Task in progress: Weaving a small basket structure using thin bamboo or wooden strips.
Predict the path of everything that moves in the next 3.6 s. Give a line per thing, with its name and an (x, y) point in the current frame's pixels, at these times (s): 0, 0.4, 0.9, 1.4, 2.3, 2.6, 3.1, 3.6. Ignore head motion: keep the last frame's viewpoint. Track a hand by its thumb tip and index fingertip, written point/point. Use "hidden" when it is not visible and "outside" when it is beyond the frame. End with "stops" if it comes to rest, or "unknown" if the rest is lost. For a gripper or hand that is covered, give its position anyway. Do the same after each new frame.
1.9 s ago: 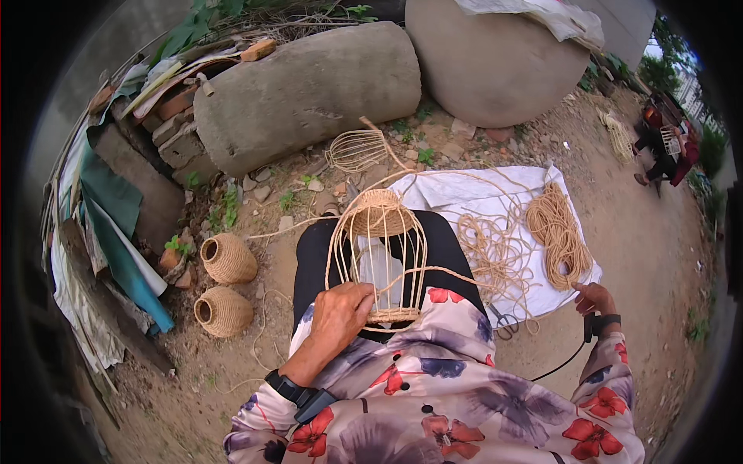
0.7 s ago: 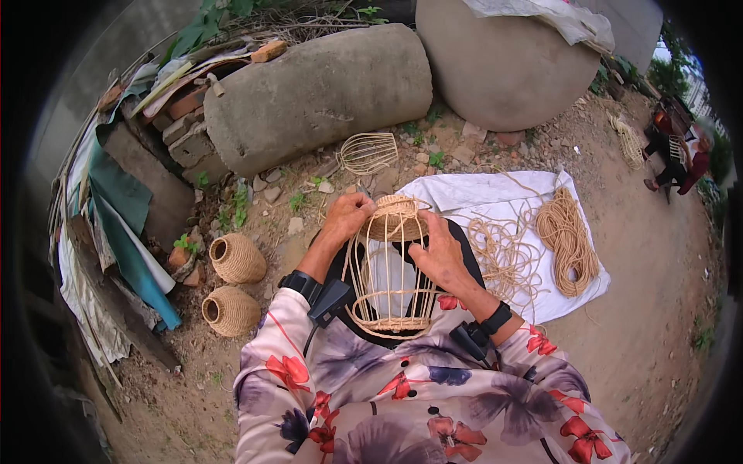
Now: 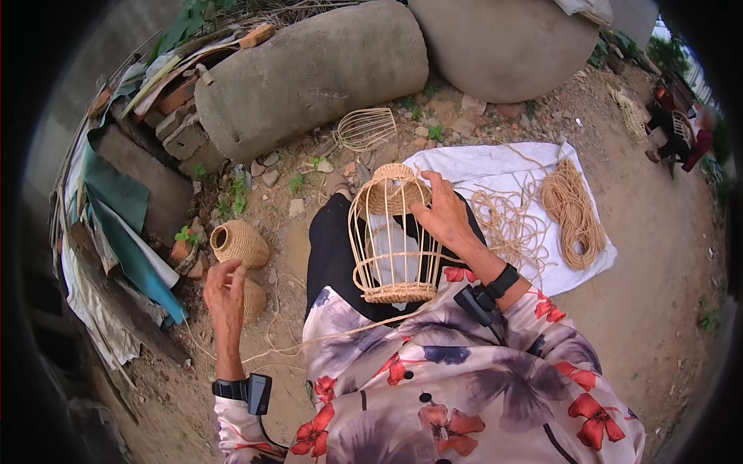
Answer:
tan weaving cord: (273, 350) (386, 264) (333, 260) (374, 270) (366, 278) (386, 280) (353, 267) (309, 248)
left hand: (245, 271)/(241, 265) (372, 275)/(371, 266) (313, 271)/(311, 267) (367, 256)/(367, 258) (348, 280)/(349, 261) (368, 285)/(368, 279) (340, 266)/(337, 253) (262, 254)/(258, 252)
right hand: (415, 207)/(427, 174) (410, 212)/(417, 181) (416, 214)/(423, 178) (420, 214)/(426, 185) (428, 206)/(432, 181) (429, 210)/(434, 179) (427, 217)/(431, 177) (429, 220)/(432, 177)

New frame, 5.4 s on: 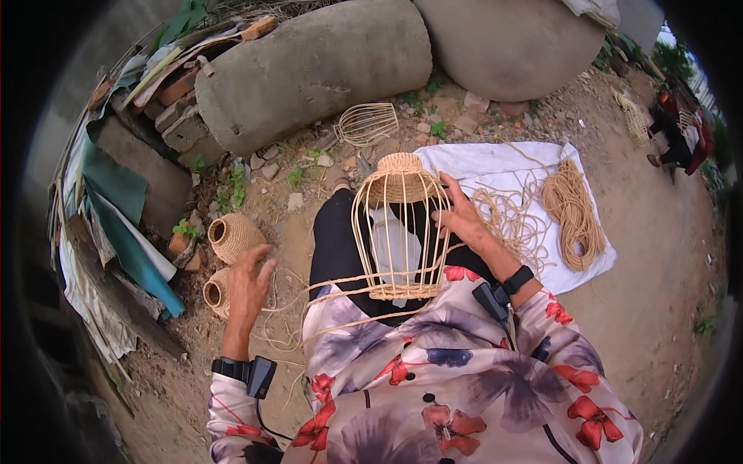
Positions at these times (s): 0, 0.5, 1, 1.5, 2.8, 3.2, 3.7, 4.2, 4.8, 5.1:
tan weaving cord: (319, 284) (302, 270) (306, 305) (335, 290) (328, 262) (340, 231) (340, 242) (340, 275) (351, 218) (351, 225)
left hand: (273, 263)/(266, 249) (252, 274)/(249, 275) (385, 308)/(385, 285) (360, 312)/(361, 303) (359, 271)/(361, 276) (396, 247)/(390, 244) (388, 248)/(388, 231) (327, 293)/(326, 289) (376, 252)/(370, 240) (375, 251)/(370, 238)
right hand: (436, 216)/(442, 175) (437, 217)/(438, 173) (438, 213)/(437, 177) (440, 207)/(439, 174) (400, 232)/(406, 193) (408, 221)/(407, 192) (397, 218)/(405, 194) (399, 223)/(405, 192) (409, 225)/(414, 200) (415, 220)/(418, 197)

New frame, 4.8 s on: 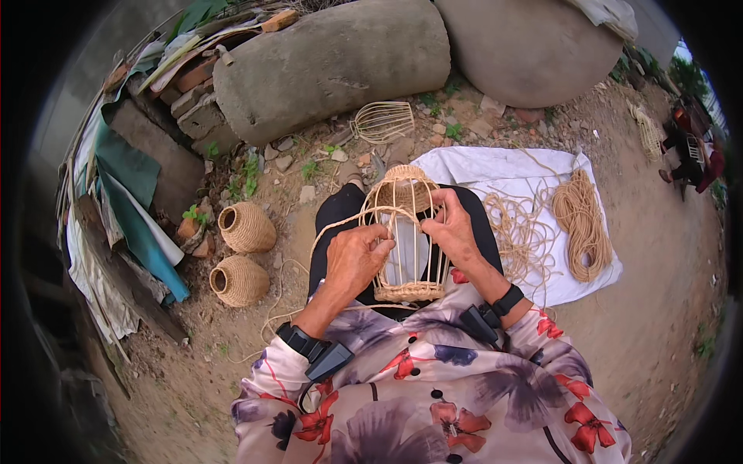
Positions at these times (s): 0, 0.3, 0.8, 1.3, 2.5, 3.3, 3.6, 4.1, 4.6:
tan weaving cord: (366, 213) (366, 219) (350, 266) (364, 262) (351, 262) (376, 266) (304, 270) (311, 266) (312, 315)
left hand: (388, 248)/(383, 236) (388, 247)/(383, 234) (333, 273)/(330, 269) (360, 274)/(352, 281) (337, 268)/(338, 248) (368, 270)/(364, 264) (241, 270)/(237, 262) (262, 267)/(258, 269) (225, 320)/(225, 321)
right hand: (423, 224)/(429, 200) (429, 219)/(433, 197) (442, 221)/(440, 195) (401, 273)/(408, 267) (433, 223)/(430, 198) stops

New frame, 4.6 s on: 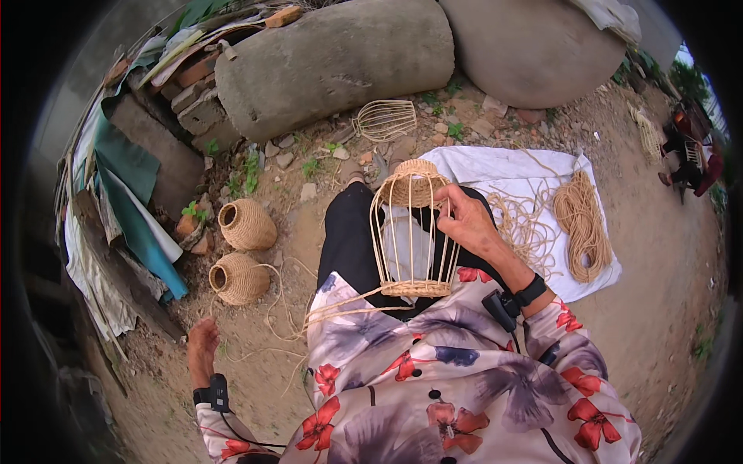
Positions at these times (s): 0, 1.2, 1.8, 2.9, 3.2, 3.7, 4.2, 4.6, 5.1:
partly woven basket frame: (414, 230) (420, 227) (420, 222) (415, 219) (415, 218) (415, 217) (436, 201) stops
tan weaving cord: (313, 311) (379, 241) (406, 233) (375, 239) (374, 267) (313, 274) (355, 261) (388, 262) (370, 241)
left hand: (225, 315)/(225, 317) (380, 256)/(378, 240) (393, 247)/(399, 237) (362, 268)/(359, 244) (364, 280)/(353, 279) (251, 280)/(241, 257) (403, 318)/(403, 318) (398, 267)/(392, 252) (366, 245)/(378, 242)
right hand: (442, 221)/(439, 201) (462, 227)/(456, 206) (440, 236)/(455, 191) (444, 225)/(449, 193) (444, 225)/(448, 195) (444, 223)/(448, 196) (471, 205)/(471, 187) stops

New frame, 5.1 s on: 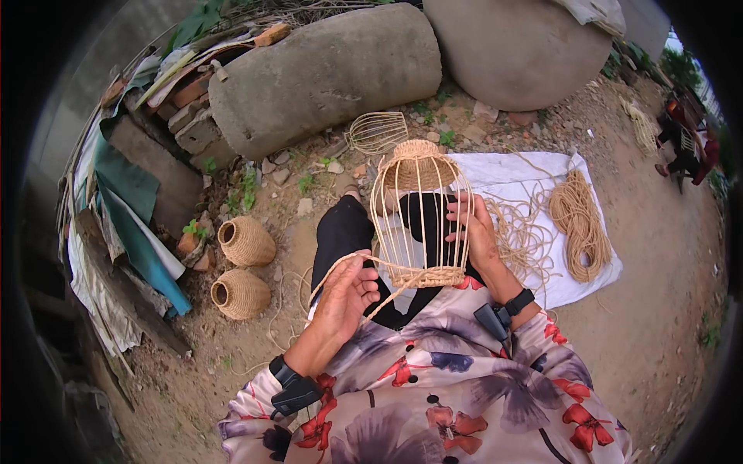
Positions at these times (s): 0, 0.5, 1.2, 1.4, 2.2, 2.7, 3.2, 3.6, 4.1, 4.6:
partly woven basket frame: (421, 215) (414, 218) (400, 233) (401, 235) (401, 241) stops
tan weaving cord: (360, 255) (355, 235) (352, 233) (354, 232) (371, 280) (375, 221) (401, 251) (305, 288) (368, 277) (291, 318)
left hand: (354, 260)/(367, 256) (392, 250)/(393, 241) (397, 263)/(398, 246) (402, 264)/(402, 243) (355, 290)/(361, 287) (375, 241)/(379, 241) (394, 258)/(392, 247) (250, 294)/(249, 292) (346, 282)/(347, 267) (206, 309)/(213, 311)
right hand: (459, 213)/(456, 197) (452, 213)/(450, 198) (401, 217)/(420, 183) (404, 217)/(424, 184) (419, 231)/(430, 198) (425, 233)/(432, 203) (432, 229)/(438, 202) (441, 229)/(445, 205) (439, 229)/(447, 207) (439, 222)/(443, 200)

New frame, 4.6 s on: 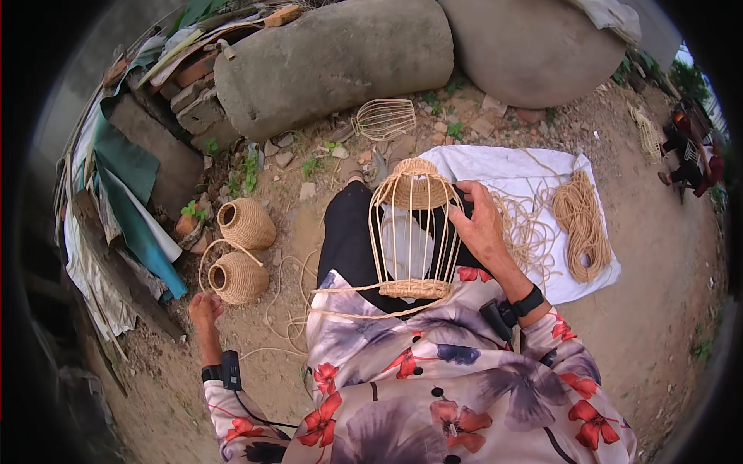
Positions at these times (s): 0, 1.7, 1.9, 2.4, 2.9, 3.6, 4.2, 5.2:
tan weaving cord: (290, 302) (376, 315) (377, 315) (397, 225) (400, 210) (406, 224) (389, 244) (355, 272)
left hand: (205, 288)/(211, 291) (398, 262)/(392, 257) (395, 276)/(386, 263) (404, 247)/(404, 247) (400, 247)/(399, 229) (395, 242)/(396, 237) (368, 254)/(370, 242) (339, 273)/(331, 274)
right hand: (453, 213)/(458, 191) (435, 221)/(445, 195) (435, 220)/(445, 198) (432, 220)/(441, 201) (432, 222)/(441, 203) (448, 223)/(455, 204) (428, 227)/(439, 191) (429, 222)/(439, 195)

